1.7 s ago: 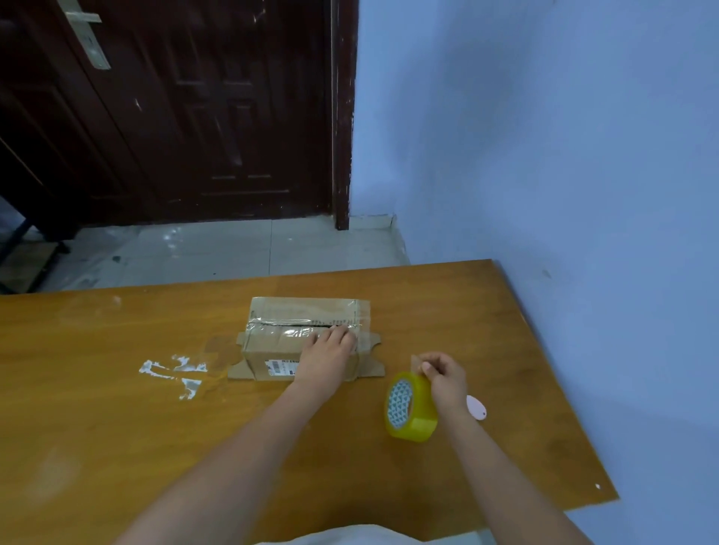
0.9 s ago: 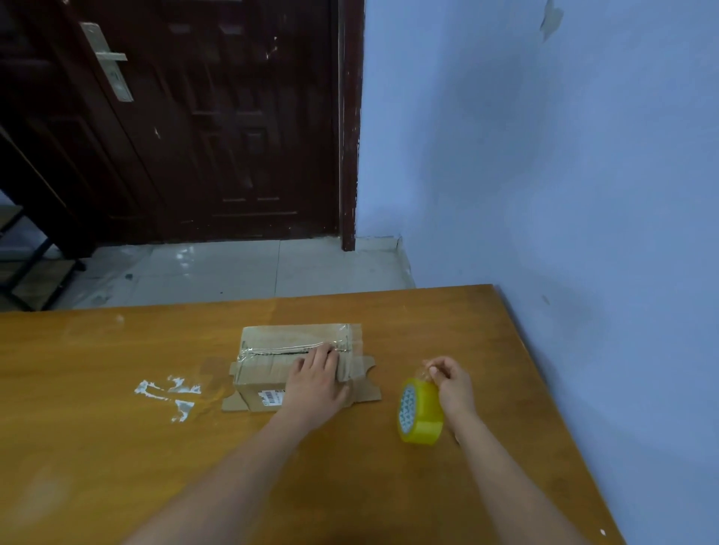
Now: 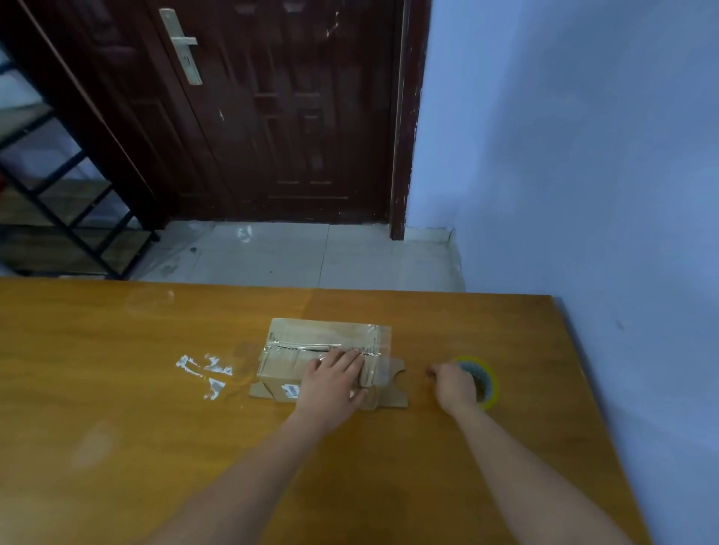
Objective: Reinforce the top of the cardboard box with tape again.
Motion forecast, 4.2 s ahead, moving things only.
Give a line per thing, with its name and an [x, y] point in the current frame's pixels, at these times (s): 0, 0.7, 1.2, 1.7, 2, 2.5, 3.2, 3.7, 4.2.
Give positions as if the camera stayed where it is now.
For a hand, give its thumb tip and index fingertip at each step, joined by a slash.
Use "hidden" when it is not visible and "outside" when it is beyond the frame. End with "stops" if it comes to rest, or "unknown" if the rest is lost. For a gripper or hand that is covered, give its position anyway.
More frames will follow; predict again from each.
left hand: [367, 384]/[362, 349] [367, 384]/[363, 349] [274, 357]/[257, 334] [264, 359]/[265, 358] [264, 371]/[269, 361] [256, 367]/[272, 358] [374, 366]/[375, 334] stops
right hand: [443, 374]/[428, 370] [419, 344]/[420, 330] [365, 359]/[381, 348] [367, 362]/[390, 354] [371, 365]/[392, 361] [377, 370]/[394, 363] [386, 386]/[409, 370] [372, 368]/[383, 360] [366, 385]/[368, 377]

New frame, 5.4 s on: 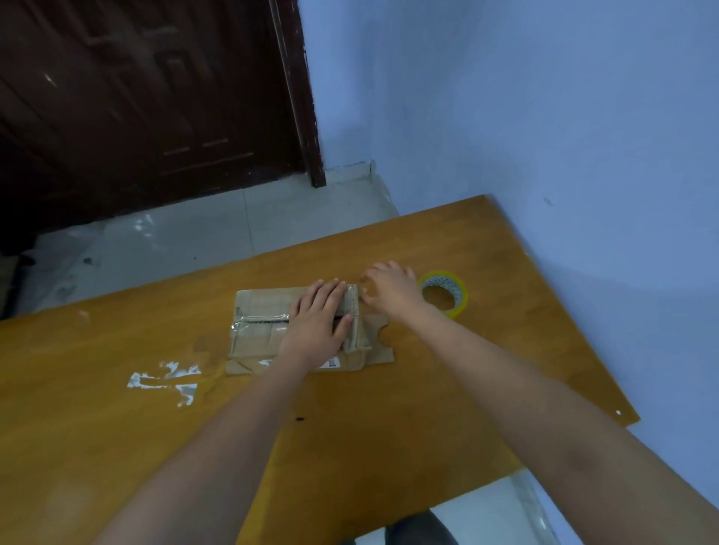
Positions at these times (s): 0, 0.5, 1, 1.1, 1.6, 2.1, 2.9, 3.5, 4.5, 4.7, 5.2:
right hand: [360, 289]/[361, 277] [361, 282]/[364, 287] [363, 283]/[369, 291] [362, 286]/[364, 291] [367, 311]/[358, 315] [346, 307]/[336, 312] [364, 368]/[373, 353] [373, 347]/[374, 346] [370, 343]/[372, 342] [376, 349]/[379, 350] [370, 332]/[380, 335]

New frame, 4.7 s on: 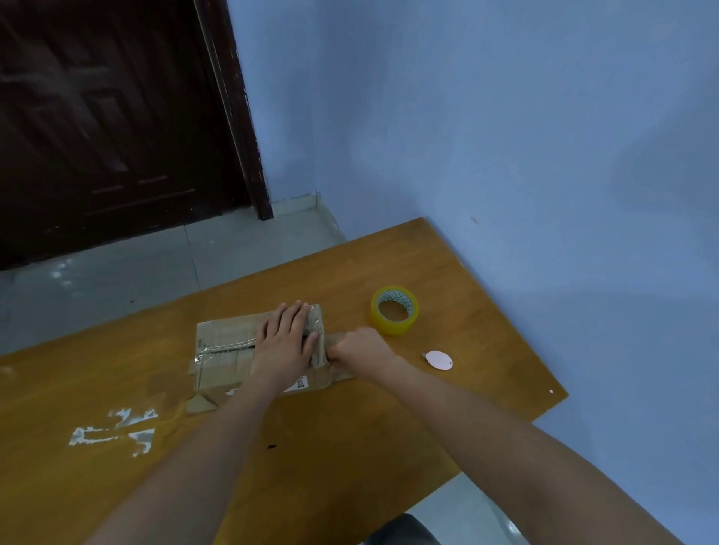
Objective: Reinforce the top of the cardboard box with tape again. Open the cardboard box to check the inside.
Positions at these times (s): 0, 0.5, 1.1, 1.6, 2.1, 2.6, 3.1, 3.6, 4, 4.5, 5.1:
brown cardboard box: [261, 354] [260, 353] [264, 357] [250, 276] [273, 344] [268, 350] [268, 349] [262, 343] [264, 334] [265, 339] [265, 331]
left hand: [313, 329]/[303, 304] [312, 328]/[302, 302] [187, 337]/[195, 340] [171, 278]/[172, 284] [215, 394]/[209, 370] [146, 324]/[151, 314] [259, 357]/[251, 333] [252, 364]/[280, 334] [283, 373]/[296, 352] [265, 372]/[293, 330] [150, 331]/[135, 333]
right hand: [342, 362]/[345, 363] [334, 348]/[344, 348] [322, 295]/[323, 328] [337, 247]/[310, 274] [357, 303]/[334, 320] [332, 262]/[335, 268] [284, 330]/[288, 323] [272, 313]/[271, 313] [269, 305]/[265, 269] [281, 315]/[274, 296] [349, 264]/[349, 274]

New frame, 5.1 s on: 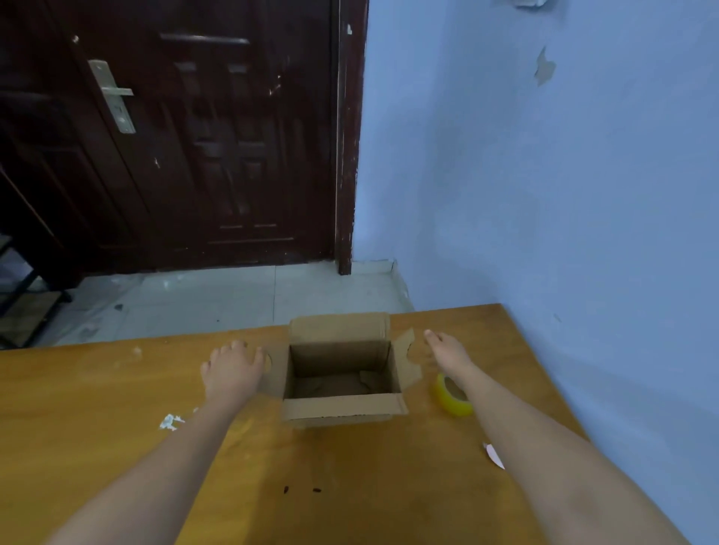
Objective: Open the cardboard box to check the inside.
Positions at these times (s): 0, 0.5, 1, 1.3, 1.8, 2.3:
left hand: [256, 347]/[242, 346] [316, 407]/[299, 363] [313, 373]/[295, 359] [313, 378]/[275, 331] [329, 391]/[315, 351] [320, 383]/[309, 342]
right hand: [427, 331]/[425, 341] [389, 358]/[386, 350] [390, 333]/[394, 333] [378, 317]/[380, 308] [364, 395]/[376, 354] [380, 376]/[383, 335]

